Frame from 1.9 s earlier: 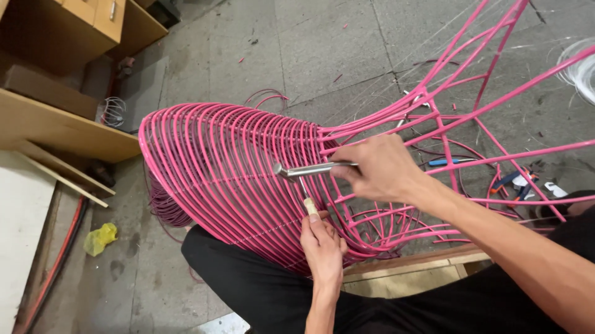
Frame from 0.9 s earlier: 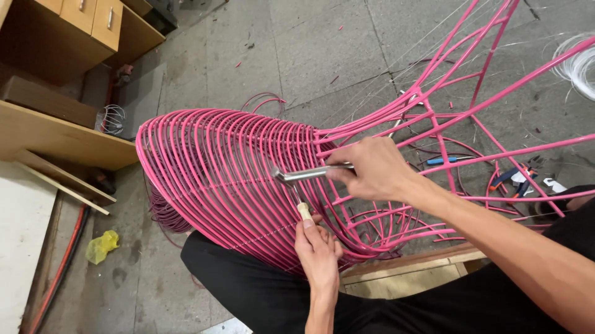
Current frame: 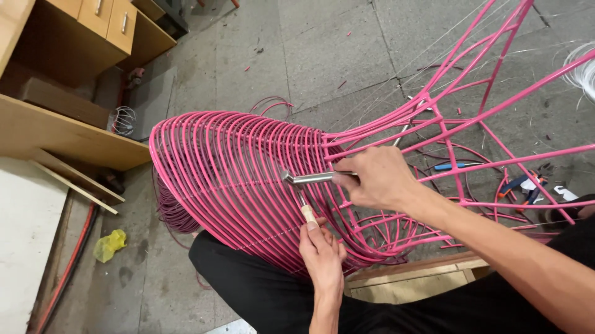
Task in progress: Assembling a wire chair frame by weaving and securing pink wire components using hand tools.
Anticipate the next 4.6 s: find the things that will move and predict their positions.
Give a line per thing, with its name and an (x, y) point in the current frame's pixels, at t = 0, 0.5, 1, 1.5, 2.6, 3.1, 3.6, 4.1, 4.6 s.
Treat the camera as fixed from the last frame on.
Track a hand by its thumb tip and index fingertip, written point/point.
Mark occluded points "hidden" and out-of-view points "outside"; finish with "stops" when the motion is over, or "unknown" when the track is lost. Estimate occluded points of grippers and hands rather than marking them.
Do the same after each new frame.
pink wire chair frame: (334, 177) (334, 177) (334, 177) (334, 177) (309, 177) (309, 188) (307, 185) (303, 185) (305, 192)
metal hammer: (314, 178) (312, 184) (311, 176) (307, 176) (357, 132) (379, 141) (349, 272) hidden hidden
wooden-handled awl: (308, 212) (309, 211) (307, 212) (297, 212) (364, 211) (387, 225) (418, 235) (437, 240) (445, 245)
left hand: (311, 223)/(325, 220) (312, 222)/(327, 218) (308, 224)/(323, 220) (302, 224)/(317, 218) (270, 176)/(247, 157) (248, 158)/(237, 144) (246, 151)/(235, 138) (246, 153)/(234, 141) (246, 158)/(235, 150)
right hand: (336, 181)/(336, 171) (339, 185)/(338, 176) (336, 177)/(335, 168) (333, 178)/(333, 171) (354, 171)/(359, 183) (373, 181)/(382, 195) (366, 284)/(371, 274) (412, 255)/(408, 250) (414, 257)/(410, 241)

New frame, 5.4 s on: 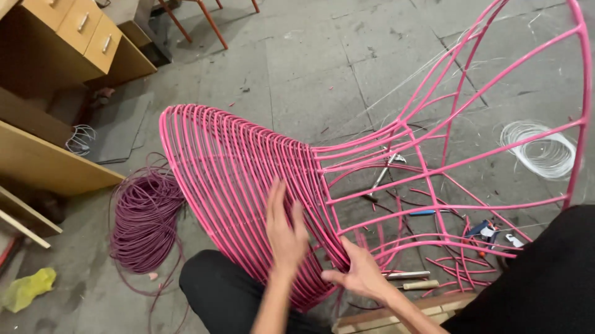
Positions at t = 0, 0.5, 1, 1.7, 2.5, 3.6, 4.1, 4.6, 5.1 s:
pink weaving cord: hidden (327, 264) (331, 273) (353, 270) (313, 256) (318, 259) (324, 266) (322, 272) (326, 261)
left hand: (298, 206)/(284, 187) (333, 253)/(334, 254) (331, 253)/(333, 260) (353, 274)/(364, 268) (311, 252)/(315, 250) (313, 239)/(320, 254) (321, 246)/(325, 261) (324, 265)/(323, 265) (325, 248)/(323, 253)
right hand: (327, 272)/(332, 238) (345, 293)/(344, 284) (345, 295)/(349, 305) (373, 276)/(366, 272) (347, 291)/(345, 291) (334, 297)/(338, 288) (348, 295)/(355, 282) (359, 332)/(347, 322) (334, 306)/(334, 294)

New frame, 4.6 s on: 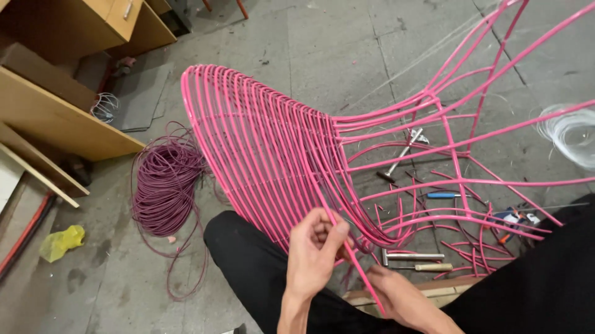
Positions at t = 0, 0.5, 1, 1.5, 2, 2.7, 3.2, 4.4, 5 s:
pink weaving cord: (340, 234) (346, 223) (338, 230) (340, 232) (340, 238) (345, 243) (348, 248) (345, 240) (347, 241)
left hand: (346, 224)/(344, 224) (349, 207)/(345, 212) (342, 228)/(341, 230) (344, 222)/(336, 229) (344, 224)/(331, 236) (342, 225)/(341, 226) (342, 237)/(347, 243) (347, 247)/(351, 244) (349, 238)/(344, 239)
right hand: (373, 294)/(362, 283) (350, 268)/(351, 256) (361, 266)/(359, 260) (352, 262)/(347, 259) (352, 267)/(352, 279) (354, 272)/(355, 287) (358, 272)/(359, 287) (352, 250)/(351, 237) (362, 262)/(362, 257)

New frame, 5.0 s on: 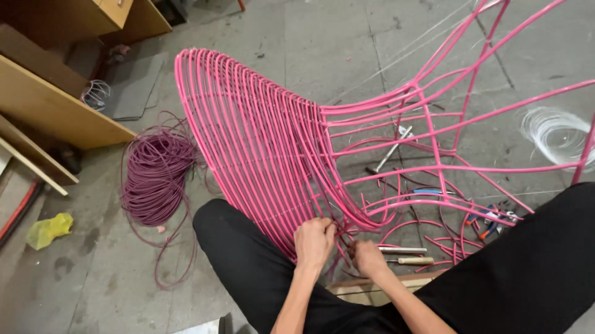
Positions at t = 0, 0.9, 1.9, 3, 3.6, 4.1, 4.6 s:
pink weaving cord: (334, 227) (335, 226) (345, 225) (308, 238) (321, 226) (313, 229) (325, 229)
left hand: (335, 222)/(331, 223) (327, 211)/(329, 205) (337, 197)/(326, 185) (321, 254)/(323, 247) (328, 239)/(333, 235) (327, 240)/(331, 237) (338, 239)/(341, 236)
right hand: (349, 250)/(349, 245) (352, 252)/(350, 248) (342, 261)/(348, 262) (350, 255)/(332, 242) (357, 232)/(353, 222) (345, 242)/(347, 233) (342, 241)/(347, 241)

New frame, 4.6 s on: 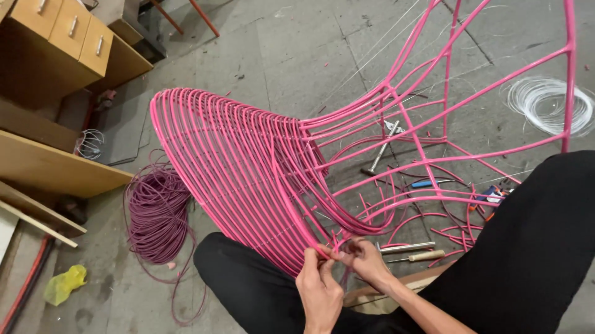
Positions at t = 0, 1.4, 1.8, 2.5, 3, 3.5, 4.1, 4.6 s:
pink wire chair frame: (317, 163) (316, 164) (304, 161) (304, 160) (301, 164) (301, 163) (309, 166) (309, 166)
pink weaving cord: (316, 247) (325, 235) (333, 236) (332, 234) (330, 244) (329, 246) (309, 231) (324, 246)
right hand: (339, 254)/(344, 253) (339, 250)/(334, 234) (353, 250)/(347, 245) (337, 250)/(333, 247) (333, 249)/(332, 260) (335, 255)/(335, 266) (341, 264)/(340, 255) (350, 257)/(355, 249)

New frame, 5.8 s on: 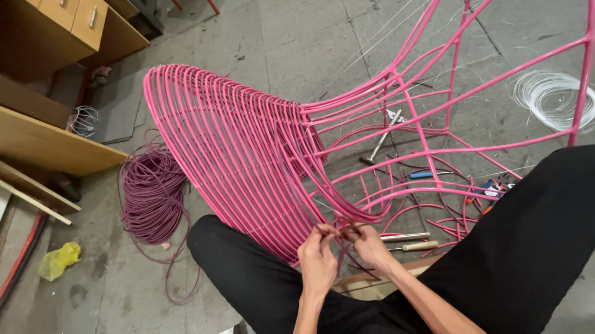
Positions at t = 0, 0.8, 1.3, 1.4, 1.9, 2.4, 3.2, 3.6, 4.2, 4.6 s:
pink weaving cord: (325, 225) (331, 226) (329, 227) (329, 221) (330, 220) (330, 221) (333, 252) (323, 249) (306, 241) (308, 235)
left hand: (325, 235)/(332, 232) (331, 255)/(331, 250) (358, 253)/(358, 240) (353, 241)/(353, 227) (334, 195)/(324, 196) (322, 199)/(323, 210) (358, 279)/(355, 275) (365, 283)/(359, 273) (330, 253)/(330, 251) (333, 246)/(334, 243)
right hand: (347, 236)/(342, 233) (353, 238)/(347, 230) (350, 233)/(340, 225) (347, 231)/(339, 223) (353, 243)/(352, 245) (361, 257)/(362, 255) (369, 268)/(365, 260) (352, 260)/(354, 232) (352, 260)/(352, 235) (349, 255)/(352, 232)

